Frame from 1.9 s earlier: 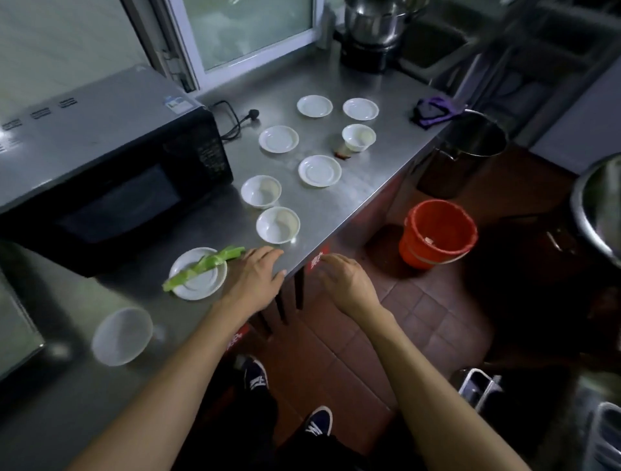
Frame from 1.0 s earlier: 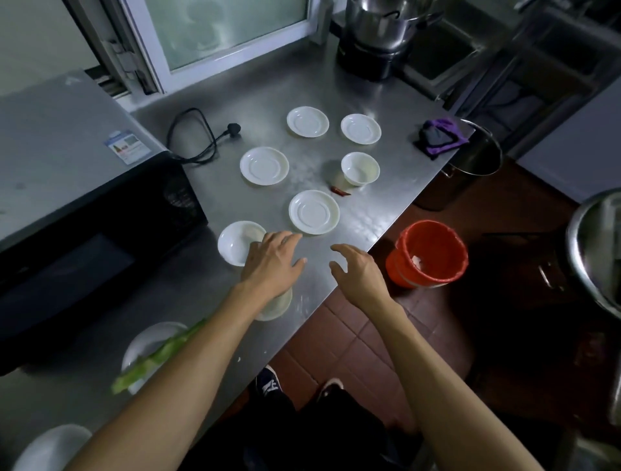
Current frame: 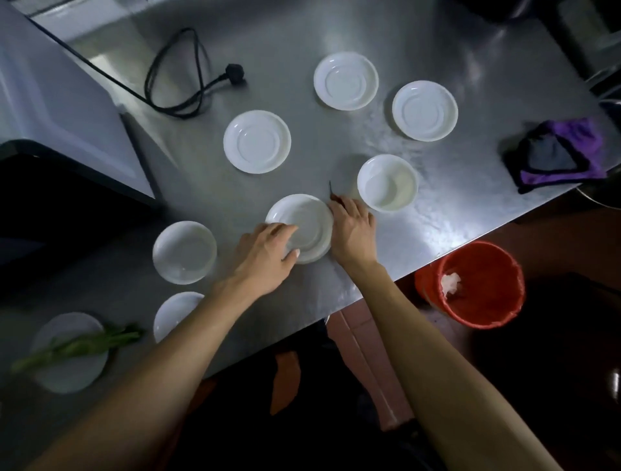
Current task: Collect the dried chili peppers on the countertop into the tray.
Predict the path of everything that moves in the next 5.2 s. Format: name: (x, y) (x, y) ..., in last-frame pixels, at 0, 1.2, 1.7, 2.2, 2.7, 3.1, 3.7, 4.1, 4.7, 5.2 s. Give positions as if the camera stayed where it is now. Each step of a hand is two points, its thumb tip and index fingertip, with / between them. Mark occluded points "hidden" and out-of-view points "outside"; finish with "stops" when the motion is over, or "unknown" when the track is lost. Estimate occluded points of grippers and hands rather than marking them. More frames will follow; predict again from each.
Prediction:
dried red chili pepper: (335, 197) (317, 208) (170, 255) outside outside outside outside outside outside outside
left hand: (295, 250)/(293, 227) (286, 242)/(281, 221) (149, 307)/(141, 285) outside outside outside outside outside outside outside
right hand: (333, 229)/(332, 205) (331, 217)/(320, 209) (181, 260)/(165, 250) outside outside outside outside outside outside outside

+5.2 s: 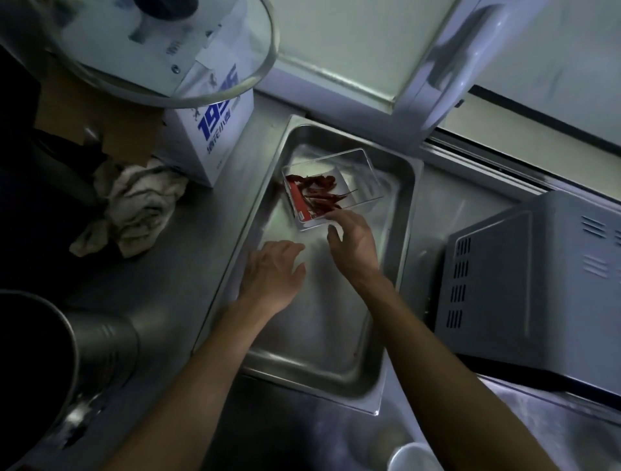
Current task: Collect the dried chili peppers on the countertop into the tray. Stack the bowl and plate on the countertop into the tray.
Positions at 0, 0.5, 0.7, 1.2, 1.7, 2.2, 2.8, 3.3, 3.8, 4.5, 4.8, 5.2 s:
left hand: (303, 259)/(301, 241) (336, 307)/(335, 283) (374, 336)/(371, 310) outside/(486, 445) outside outside outside outside outside outside outside outside
right hand: (334, 229)/(327, 217) (378, 311)/(376, 294) (416, 352)/(411, 335) outside outside outside outside outside outside outside outside outside

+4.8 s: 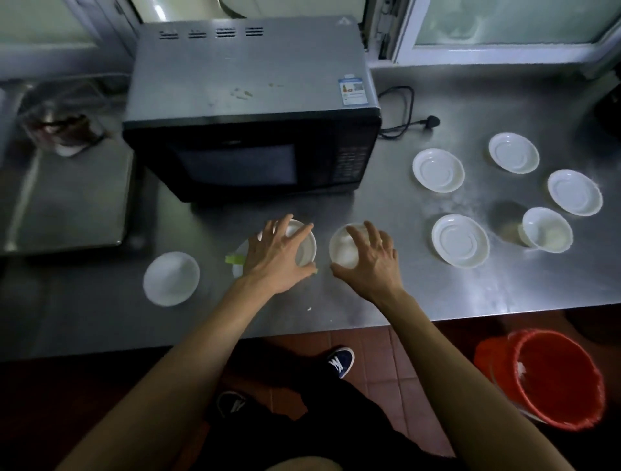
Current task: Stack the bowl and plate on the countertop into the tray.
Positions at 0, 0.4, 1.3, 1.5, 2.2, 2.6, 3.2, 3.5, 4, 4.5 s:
small white bowl: (349, 247) (234, 266) (28, 248) (28, 220) (50, 195) (45, 183) (41, 165) (27, 160) hidden hidden
small white bowl: (294, 244) (175, 273) outside outside outside outside outside outside (22, 155) (50, 159)
clear plastic box of chilies: (64, 118) (64, 118) (64, 118) (64, 118) (64, 118) (64, 118) (71, 112) (75, 111) (81, 112) (81, 112)
left hand: (316, 265)/(309, 221) (193, 297)/(180, 248) outside outside outside outside outside outside (34, 164)/(17, 134) (65, 166)/(53, 138)
right hand: (331, 268)/(350, 229) (218, 293)/(234, 246) (22, 279)/(29, 230) (21, 250)/(25, 206) (40, 216)/(48, 181) (37, 204)/(43, 172) (33, 187)/(40, 156) (22, 173)/(30, 149) (65, 157)/(68, 139) (75, 160)/(80, 143)

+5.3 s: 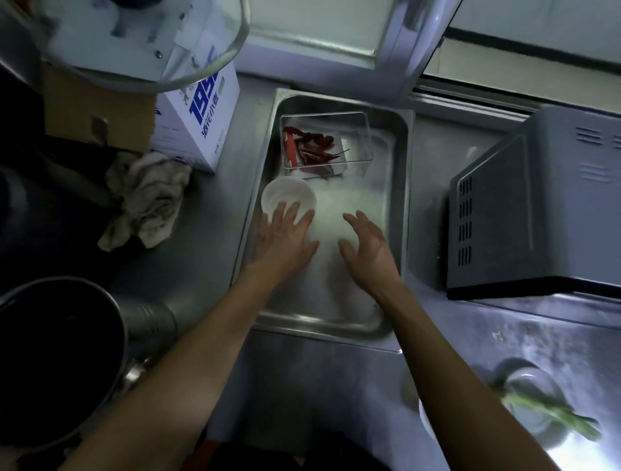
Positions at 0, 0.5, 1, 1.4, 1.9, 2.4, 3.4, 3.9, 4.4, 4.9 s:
left hand: (315, 241)/(309, 207) (355, 300)/(357, 262) (478, 456)/(485, 411) outside outside outside outside outside outside outside
right hand: (342, 241)/(347, 215) (403, 322)/(408, 300) outside outside outside outside outside outside outside outside

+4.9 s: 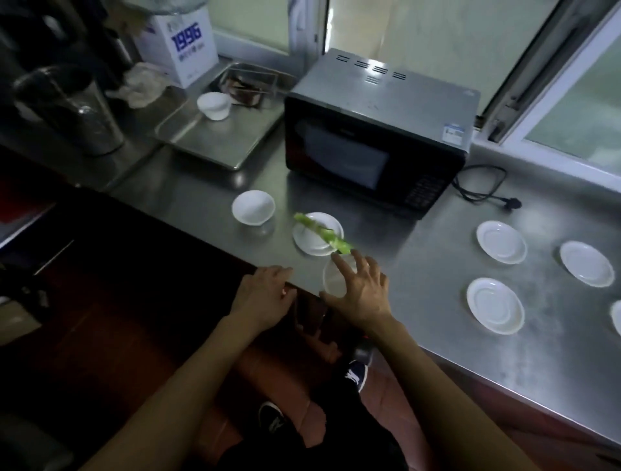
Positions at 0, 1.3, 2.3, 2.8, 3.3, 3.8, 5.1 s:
small white bowl: (343, 276) (301, 217) (292, 206) (270, 182) (222, 128) (206, 91) (217, 105)
small white bowl: (253, 208) (253, 208) (254, 197) (228, 168) (182, 119) (170, 95) (183, 89)
left hand: (294, 289)/(290, 265) (270, 220)/(265, 194) (259, 216)/(269, 187) (235, 184)/(241, 155) (193, 131)/(191, 104) (182, 107)/(179, 83) (193, 101)/(191, 82)
right hand: (320, 292)/(335, 253) (284, 230)/(294, 202) (270, 212)/(294, 189) (249, 191)/(271, 167) (203, 135)/(224, 114) (192, 101)/(207, 80) (205, 118)/(216, 96)

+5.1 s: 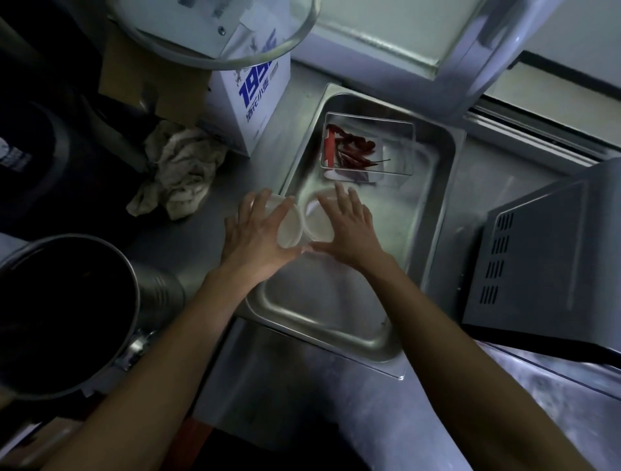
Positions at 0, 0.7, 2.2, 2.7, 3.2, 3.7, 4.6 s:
small white bowl: (280, 220) (338, 207) (328, 204) (328, 204) hidden hidden hidden
left hand: (306, 248)/(289, 196) (357, 240)/(357, 189) (386, 340)/(394, 302) outside outside outside outside
right hand: (309, 246)/(320, 195) (375, 247)/(390, 216) (423, 366)/(443, 332) outside outside outside outside

